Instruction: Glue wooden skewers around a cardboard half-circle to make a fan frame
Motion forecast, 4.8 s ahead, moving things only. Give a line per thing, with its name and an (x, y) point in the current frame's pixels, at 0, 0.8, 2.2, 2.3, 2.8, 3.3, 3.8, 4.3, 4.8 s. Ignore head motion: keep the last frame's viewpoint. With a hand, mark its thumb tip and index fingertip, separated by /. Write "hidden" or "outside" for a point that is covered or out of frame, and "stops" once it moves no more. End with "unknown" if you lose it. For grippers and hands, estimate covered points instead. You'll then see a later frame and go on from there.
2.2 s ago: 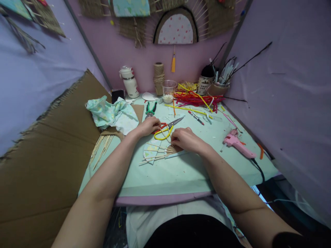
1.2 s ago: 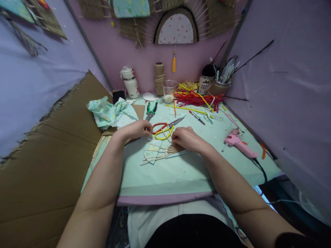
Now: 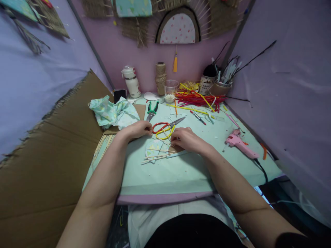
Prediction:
left hand: (150, 134)/(150, 135) (153, 133)/(153, 133) (149, 140)/(150, 140) (148, 147)/(150, 146) (148, 146)/(149, 148) (147, 147)/(149, 149) (146, 145)/(148, 147) (145, 140)/(147, 144) (148, 140)/(149, 143)

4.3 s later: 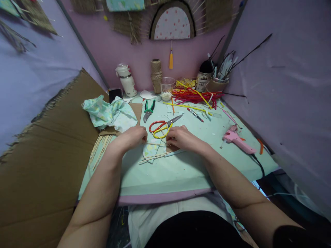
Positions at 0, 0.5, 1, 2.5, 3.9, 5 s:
left hand: (142, 140)/(144, 143) (145, 140)/(146, 143) (155, 142)/(157, 146) (156, 142)/(157, 147) (146, 156)/(147, 158) (143, 150)/(143, 155)

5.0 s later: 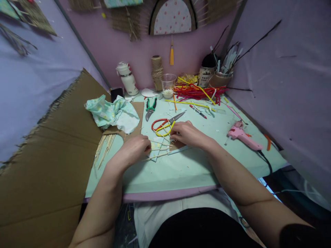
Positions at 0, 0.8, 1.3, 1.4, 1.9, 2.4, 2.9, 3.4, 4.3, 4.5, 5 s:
left hand: (146, 149)/(146, 154) (153, 147)/(153, 151) (153, 148)/(152, 153) (152, 148)/(152, 153) (151, 143)/(151, 146) (148, 133)/(149, 134) (144, 135)/(146, 136) (142, 140)/(147, 139) (142, 131)/(150, 129) (147, 128)/(153, 128) (147, 130)/(154, 130)
right hand: (172, 135)/(172, 138) (172, 136)/(172, 138) (172, 136)/(172, 138) (172, 136)/(172, 138) (172, 135)/(173, 138) (171, 133)/(172, 136) (172, 126)/(172, 129) (173, 120)/(173, 123) (171, 125)/(171, 128) (170, 133)/(170, 136) (170, 138)/(170, 140)

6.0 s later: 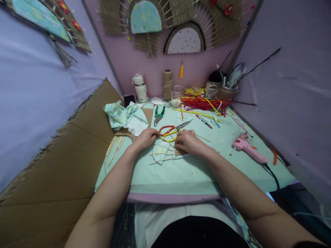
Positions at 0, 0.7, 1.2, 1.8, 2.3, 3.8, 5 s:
pink hot glue gun: (248, 148) (248, 148) (248, 148) (248, 148) (248, 148) (247, 149) (254, 135)
left hand: (154, 136)/(161, 137) (154, 136)/(161, 137) (153, 135)/(160, 135) (169, 132)/(173, 134) (172, 135)/(173, 139) (167, 131)/(169, 132) (170, 134)/(172, 137)
right hand: (176, 144)/(176, 147) (177, 145)/(177, 148) (178, 137)/(179, 140) (181, 139)/(179, 142) (181, 141)/(179, 145) (234, 138)/(234, 140) (250, 137)/(251, 137)

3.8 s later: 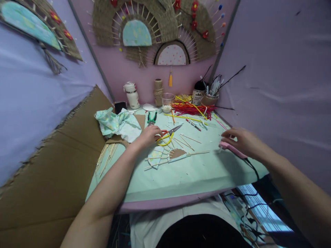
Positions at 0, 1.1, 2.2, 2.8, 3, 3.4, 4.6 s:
pink hot glue gun: (232, 147) (236, 135) (199, 148) (193, 150) stops
right hand: (220, 138)/(221, 140) (233, 137)/(234, 137) (199, 149)/(191, 153) (193, 149)/(191, 157) (192, 149)/(191, 157) (192, 149)/(191, 157) (193, 151)/(194, 160)

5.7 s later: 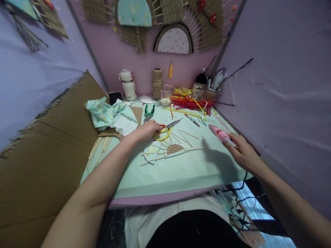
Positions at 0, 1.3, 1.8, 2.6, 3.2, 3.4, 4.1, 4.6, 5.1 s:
pink hot glue gun: (222, 136) (229, 144) stops
left hand: (156, 132)/(158, 136) (159, 134)/(157, 138) (158, 133)/(159, 136) (157, 129)/(157, 132) (158, 129)/(158, 131) (158, 129)/(158, 131) (165, 136)/(165, 137) (166, 137)/(166, 139) (167, 137)/(166, 141)
right hand: (222, 139)/(217, 138) (187, 149)/(184, 144) (177, 145)/(173, 143) (175, 147)/(171, 146) (175, 148)/(170, 147) (175, 148)/(170, 147) (177, 148)/(176, 150) (177, 148)/(177, 153) (177, 148)/(177, 152)

